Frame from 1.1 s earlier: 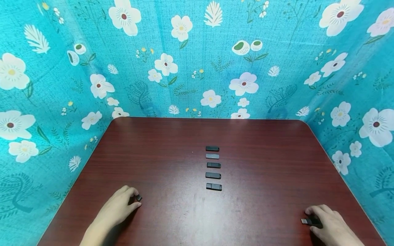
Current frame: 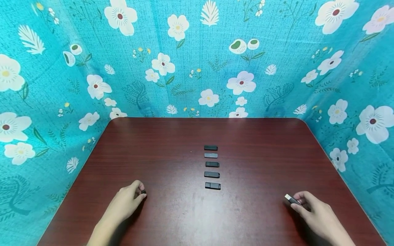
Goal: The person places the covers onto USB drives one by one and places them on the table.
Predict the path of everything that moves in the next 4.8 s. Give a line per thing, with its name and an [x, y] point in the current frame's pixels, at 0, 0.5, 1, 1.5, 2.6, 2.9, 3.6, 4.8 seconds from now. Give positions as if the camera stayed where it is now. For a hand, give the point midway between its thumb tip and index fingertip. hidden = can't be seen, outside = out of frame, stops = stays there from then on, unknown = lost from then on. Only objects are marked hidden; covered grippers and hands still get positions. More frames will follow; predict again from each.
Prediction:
black USB drive cap: [143, 192] [156, 189] [164, 188] [175, 187] [199, 193] [203, 193] [207, 194] [208, 196]
black USB drive: [293, 201] [278, 198] [269, 195] [256, 193] [227, 196] [222, 197] [218, 196] [216, 196]
left hand: [146, 193] [161, 191] [168, 190] [180, 189] [203, 194] [207, 195] [212, 196] [212, 197]
right hand: [296, 202] [279, 197] [270, 196] [258, 195] [229, 197] [223, 198] [220, 198] [216, 198]

